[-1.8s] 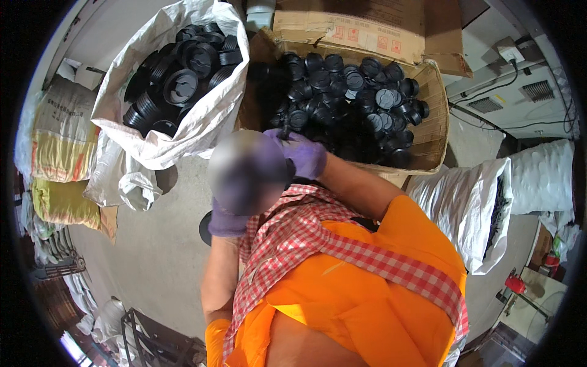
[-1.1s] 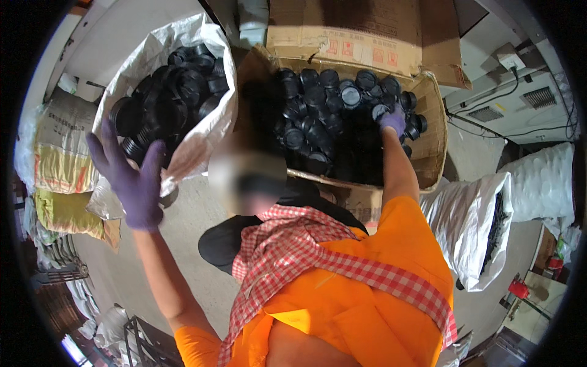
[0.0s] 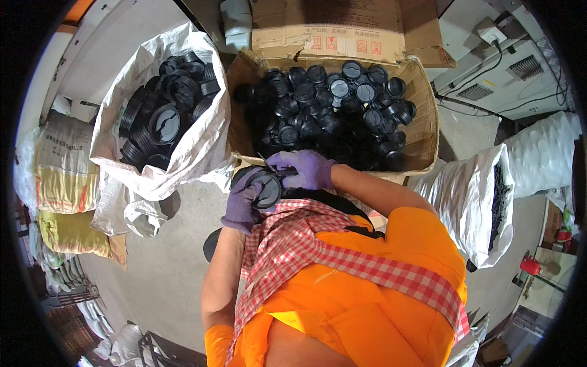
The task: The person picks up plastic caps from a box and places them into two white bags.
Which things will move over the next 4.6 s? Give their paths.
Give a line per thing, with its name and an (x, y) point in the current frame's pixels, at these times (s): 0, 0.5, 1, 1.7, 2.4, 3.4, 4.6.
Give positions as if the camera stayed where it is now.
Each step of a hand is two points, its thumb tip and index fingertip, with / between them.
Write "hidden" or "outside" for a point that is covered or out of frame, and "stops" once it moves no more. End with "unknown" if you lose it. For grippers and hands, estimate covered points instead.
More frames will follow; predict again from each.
black plastic cap: (262, 188) (264, 188) (256, 189) (148, 120) (152, 103) (152, 103) hidden
black plastic cap: hidden hidden hidden hidden (249, 157) (263, 197) (171, 112)
left hand: (261, 185)/(262, 170) (255, 188)/(254, 173) (251, 191)/(254, 163) (154, 127)/(122, 97) (251, 162)/(242, 148) (248, 203)/(251, 176) (156, 116)/(152, 95)
right hand: (287, 186)/(269, 157) (278, 188)/(276, 179) (263, 159)/(254, 160) (364, 107)/(368, 107) (280, 162)/(275, 133) (258, 179)/(250, 174) (509, 144)/(519, 142)

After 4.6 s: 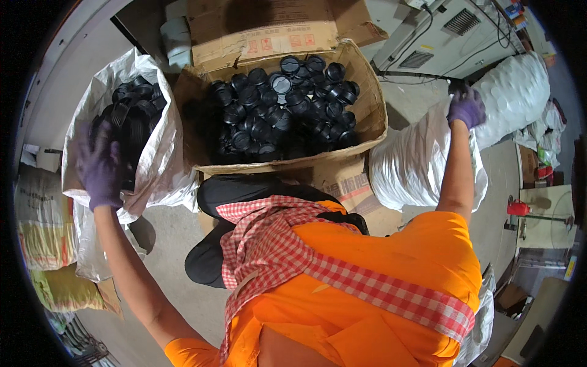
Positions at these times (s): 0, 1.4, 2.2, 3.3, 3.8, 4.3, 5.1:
black plastic cap: hidden hidden (284, 106) (223, 206) (214, 213) (213, 197) (85, 158)
left hand: (111, 144)/(105, 124) (192, 223)/(183, 205) (200, 224)/(193, 207) (224, 208)/(217, 190) (221, 220)/(214, 204) (214, 211)/(206, 186) (213, 177)/(202, 168)
right hand: (455, 91)/(465, 87) (301, 108)/(305, 103) (283, 115)/(292, 105) (238, 169)/(222, 142) (243, 218)/(242, 212) (224, 171)/(213, 174) (237, 157)/(227, 153)

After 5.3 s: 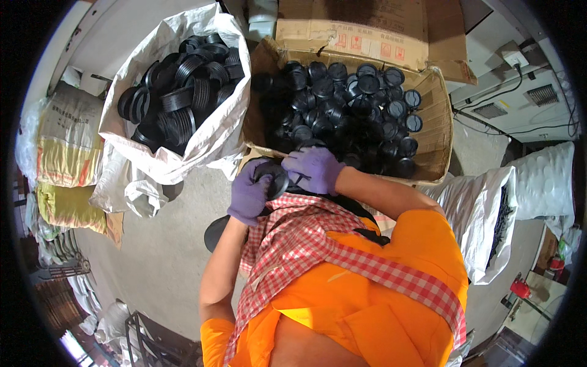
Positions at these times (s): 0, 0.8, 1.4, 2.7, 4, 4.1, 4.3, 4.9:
black plastic cap: (271, 179) (231, 183) (156, 99) (154, 112) hidden hidden hidden hidden
black plastic cap: hidden hidden hidden (273, 184) (151, 99) stops
black plastic cap: hidden hidden hidden hidden (259, 165) (255, 170) (265, 177) (259, 194)
left hand: (269, 177)/(269, 165) (237, 184)/(235, 151) (155, 106)/(118, 89) (264, 186)/(269, 161) (256, 162)/(260, 151) (252, 169)/(254, 155) (254, 188)/(257, 166) (241, 195)/(246, 172)
right hand: (292, 179)/(284, 168) (305, 126)/(301, 119) (295, 126)/(295, 123) (321, 119)/(318, 115) (290, 160)/(273, 147) (283, 163)/(271, 151) (280, 182)/(272, 163) (264, 156)/(261, 154)

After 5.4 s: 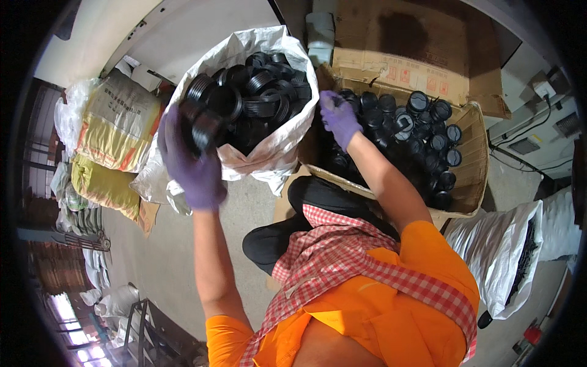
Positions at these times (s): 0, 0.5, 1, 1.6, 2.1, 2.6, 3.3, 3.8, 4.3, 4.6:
black plastic cap: hidden hidden hidden hidden (437, 109) (419, 116) (307, 185) (294, 218) (172, 210) (210, 103)
black plastic cap: hidden hidden hidden hidden (413, 103) (400, 105) (335, 206) (352, 228) (418, 201) (315, 191)
left hand: (203, 131)/(175, 104) (215, 98)/(205, 79) (204, 116)/(197, 89) (328, 168)/(342, 155) (289, 214)/(291, 205) (305, 207)/(309, 196) (314, 192)/(293, 173) (296, 235)/(299, 205) (178, 213)/(168, 192) (208, 114)/(210, 84)
right hand: (320, 97)/(319, 98) (300, 95)/(297, 88) (470, 136)/(472, 133) (547, 188)/(550, 178) (434, 116)/(442, 99) (406, 118)/(411, 120) (325, 196)/(329, 186) (325, 236)/(337, 228) (394, 189)/(393, 194) (321, 167)/(313, 165)

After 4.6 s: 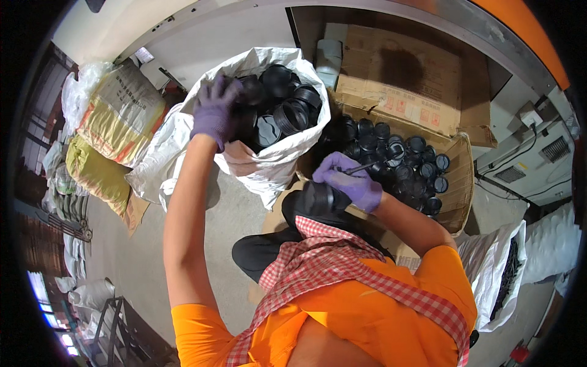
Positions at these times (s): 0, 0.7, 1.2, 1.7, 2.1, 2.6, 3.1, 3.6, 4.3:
black plastic cap: (318, 197) (305, 222) (297, 212) (287, 194) (305, 228) (245, 220) (280, 228) (293, 261) (209, 113)
left hand: (230, 113)/(237, 86) (274, 209)/(310, 199) (303, 222)/(295, 193) (276, 188)/(287, 172) (312, 233)/(314, 216) (230, 235)/(239, 200) (249, 236)/(278, 214) (295, 281)/(300, 259) (206, 111)/(206, 93)
right hand: (327, 176)/(319, 174) (299, 211)/(306, 196) (298, 186)/(301, 187) (321, 182)/(306, 161) (324, 211)/(325, 206) (339, 192)/(326, 188) (314, 220)/(303, 203) (323, 245)/(324, 241) (519, 198)/(523, 188)

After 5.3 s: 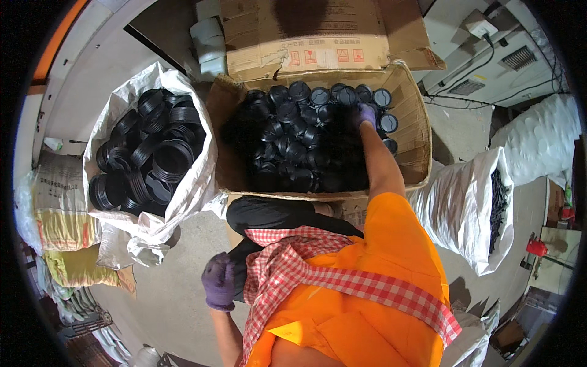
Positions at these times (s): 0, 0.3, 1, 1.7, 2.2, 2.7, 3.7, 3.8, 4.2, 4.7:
black plastic cap: hidden (330, 98) (240, 221) (253, 222) (137, 184) (141, 197) stops
black plastic cap: hidden hidden hidden hidden hidden hidden (258, 244) (262, 247) (222, 257) (227, 231)
black plastic cap: hidden hidden hidden hidden hidden hidden (275, 197) (279, 202) (286, 242) hidden
left hand: (229, 267)/(227, 259) (247, 245)/(243, 231) (238, 227)/(234, 215) (243, 229)/(238, 207) (131, 188)/(114, 167) (233, 220)/(220, 197) (252, 237)/(255, 217) (260, 242)/(266, 223) (231, 265)/(241, 243) (232, 221)/(223, 195)
right hand: (351, 113)/(357, 107) (340, 117)/(338, 110) (256, 213)/(252, 207) (244, 185)/(236, 180) (298, 134)/(302, 131) (298, 136)/(300, 133) (279, 230)/(265, 223) (274, 235)/(259, 227) (270, 242)/(265, 243) (306, 126)/(305, 125)

